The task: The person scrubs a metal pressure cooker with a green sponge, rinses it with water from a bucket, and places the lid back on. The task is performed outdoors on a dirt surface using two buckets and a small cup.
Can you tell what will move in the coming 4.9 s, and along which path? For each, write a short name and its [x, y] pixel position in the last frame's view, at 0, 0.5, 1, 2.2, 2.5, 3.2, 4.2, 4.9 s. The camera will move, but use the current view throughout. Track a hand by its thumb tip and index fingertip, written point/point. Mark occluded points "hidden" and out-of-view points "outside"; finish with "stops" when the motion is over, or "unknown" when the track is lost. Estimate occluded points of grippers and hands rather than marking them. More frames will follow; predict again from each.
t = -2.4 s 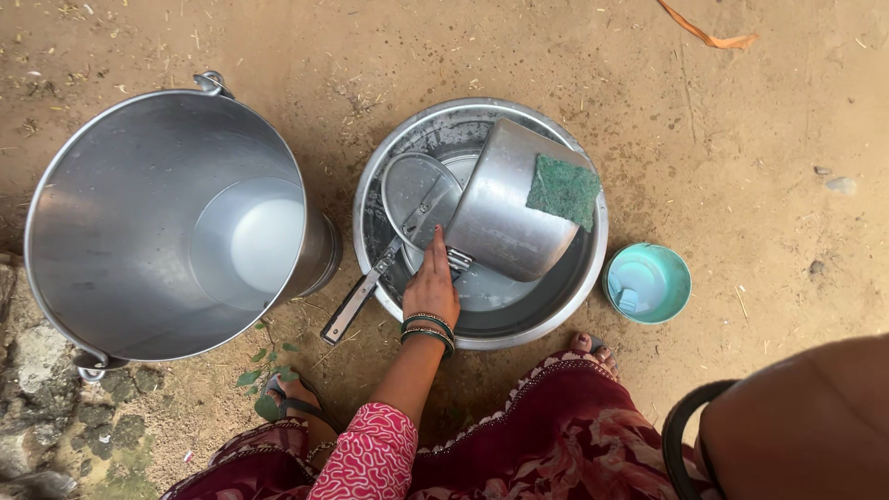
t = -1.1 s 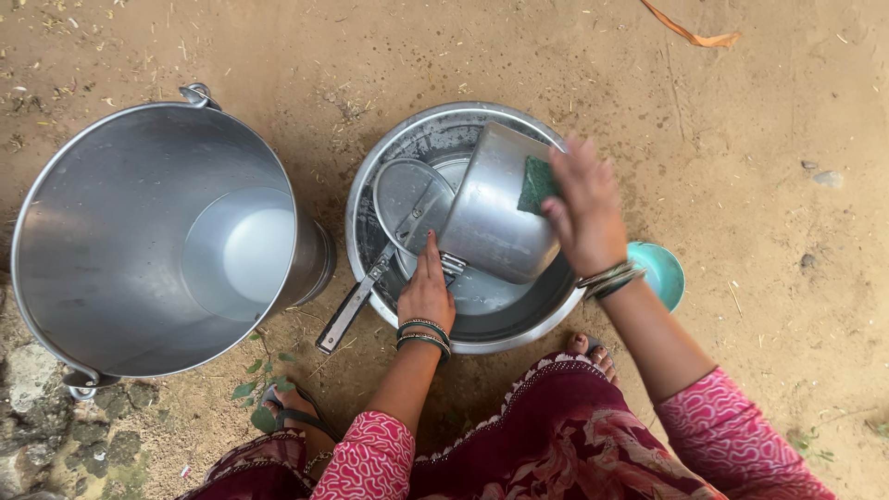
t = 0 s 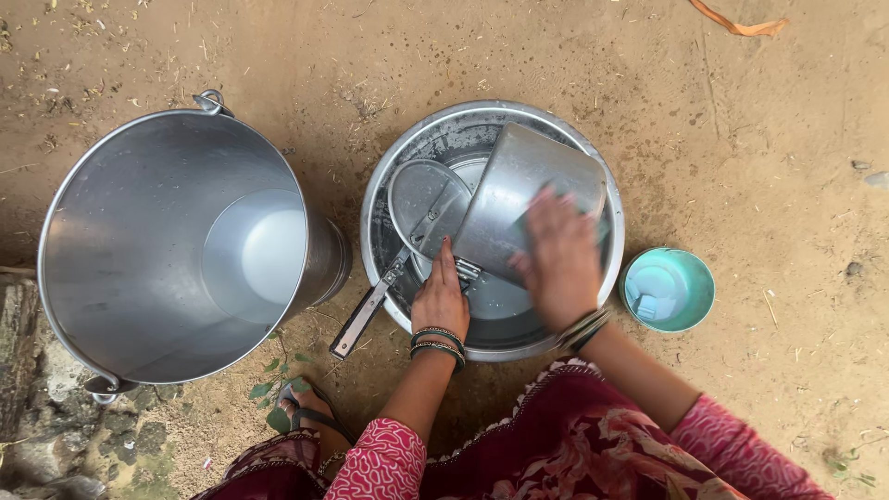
metal pressure cooker pot: [528, 204] [529, 207] [527, 207] [510, 224] [517, 231] [509, 235] [509, 235] [511, 222]
green scrub sponge: [556, 231] hidden hidden [555, 219] [513, 240] [550, 277] [542, 266] [540, 261]
left hand: [458, 298]/[440, 235] [462, 298]/[439, 242] [456, 297]/[429, 267] [454, 322]/[439, 291] [466, 300]/[426, 266] [419, 266]/[397, 235] [385, 280]/[380, 260] [507, 278]/[448, 209]
right hand: [518, 253]/[532, 200] [541, 147]/[541, 129] [597, 228]/[595, 204] [557, 245]/[555, 208] [506, 261]/[487, 236] [548, 297]/[533, 273] [521, 304]/[524, 257] [533, 287]/[522, 254]

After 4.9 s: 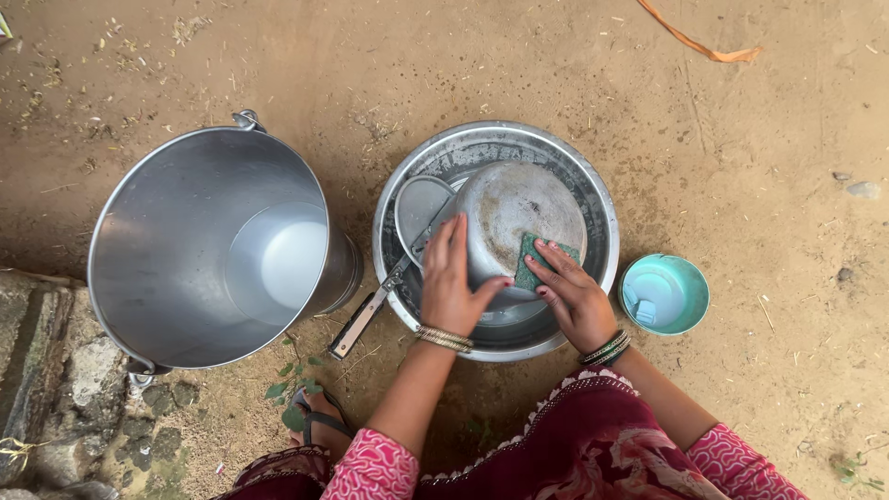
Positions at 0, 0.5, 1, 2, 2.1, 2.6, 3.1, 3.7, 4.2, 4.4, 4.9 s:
green scrub sponge: [546, 264] [551, 262] [493, 206] [523, 184] [546, 190] [519, 256] [568, 208] [513, 242] [534, 182] [568, 210] [525, 250]
left hand: [514, 283]/[458, 217] [525, 300]/[463, 203] stops
right hand: [540, 291]/[528, 259] [548, 283]/[531, 258] [504, 222]/[487, 200] [530, 196]/[513, 178] [555, 202]/[542, 182] [526, 279]/[501, 259] [575, 221]/[565, 201] [504, 266]/[491, 242] [534, 190]/[527, 165] [570, 223]/[567, 199] [525, 272]/[500, 256]

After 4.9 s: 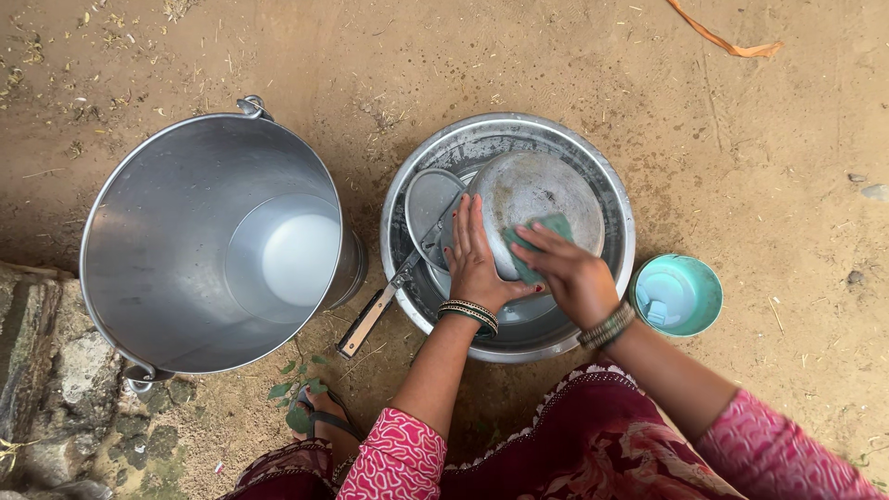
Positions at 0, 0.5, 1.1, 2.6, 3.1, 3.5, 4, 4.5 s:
green scrub sponge: [539, 244] [550, 172] [540, 241] [666, 296] [658, 287] [663, 290] [662, 292] [660, 245]
left hand: [539, 292]/[475, 196] [544, 291]/[475, 195] [540, 291]/[474, 196] [539, 288]/[473, 195] [538, 289]/[474, 195] [540, 290]/[474, 194] [538, 288]/[471, 195] [509, 305]/[454, 228]
right hand: [538, 267]/[513, 250] [556, 182]/[549, 161] [537, 264]/[513, 246] [671, 300]/[666, 286] [663, 297]/[656, 275] [671, 304]/[671, 279] [675, 301]/[673, 290] [675, 250]/[680, 242]

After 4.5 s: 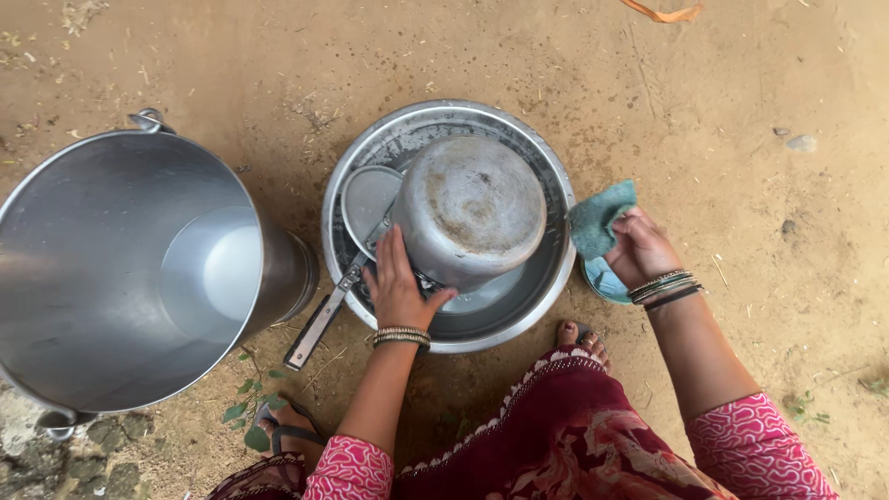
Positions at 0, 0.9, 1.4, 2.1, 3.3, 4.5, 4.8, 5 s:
metal pressure cooker pot: [469, 211] [466, 211] [465, 214] [464, 214] [462, 217] [495, 285] stops
green scrub sponge: [601, 218] [433, 242] [475, 254] [439, 233] [510, 190] [535, 188] [567, 109] [515, 132]
left hand: [459, 297]/[392, 226] [409, 308]/[394, 243] [422, 312]/[396, 243] [408, 310]/[395, 247] [427, 315]/[395, 247] [400, 264]/[376, 207] [399, 234]/[360, 168] [439, 214]/[410, 171]
right hand: [616, 221]/[619, 212] [434, 259]/[421, 240] [477, 279]/[462, 264] [444, 231]/[425, 223] [510, 206]/[505, 167] [554, 161]/[552, 167] [581, 74]/[585, 79] [531, 92]/[536, 95]

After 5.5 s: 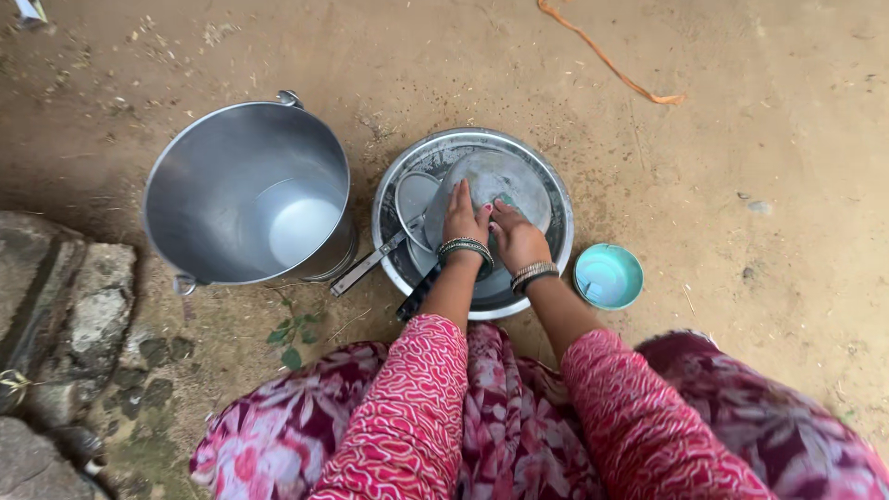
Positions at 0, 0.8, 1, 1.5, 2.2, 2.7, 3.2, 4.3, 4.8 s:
green scrub sponge: [501, 208] [473, 179] [495, 171] [480, 184] [499, 195] [487, 209] [483, 203] [521, 201] [519, 193]
left hand: [487, 207]/[462, 178] [467, 197]/[450, 176] [466, 193]/[450, 174] [444, 230]/[468, 217] outside outside [485, 218]/[464, 172] [469, 184]/[454, 158] [475, 181]/[452, 164]
right hand: [496, 227]/[492, 210] [482, 184]/[472, 168] [495, 175]/[494, 156] [484, 193]/[477, 172] [485, 226]/[480, 189] [494, 202]/[485, 190] [487, 196]/[479, 177] [516, 201]/[524, 174] [520, 178]/[532, 158]

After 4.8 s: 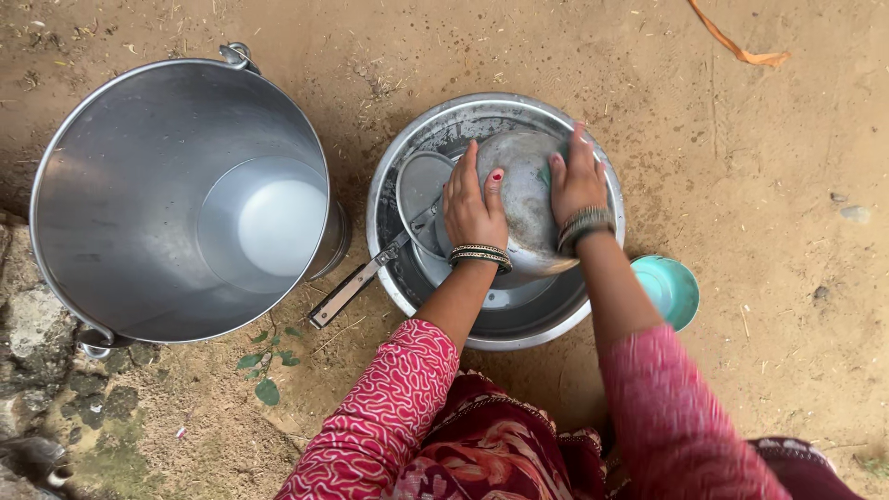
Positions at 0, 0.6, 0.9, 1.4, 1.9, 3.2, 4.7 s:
green scrub sponge: [550, 175] [544, 165] [525, 185] [560, 208] hidden hidden hidden
left hand: [500, 170]/[469, 141] [498, 171]/[474, 142] [496, 169]/[476, 143] [496, 171]/[475, 144] [483, 179]/[473, 144] stops
right hand: [555, 157]/[572, 129] [548, 147]/[547, 128] [513, 209]/[516, 170] [558, 197]/[569, 161] [564, 156]/[567, 129] [501, 156]/[484, 147] [584, 179]/[590, 150]

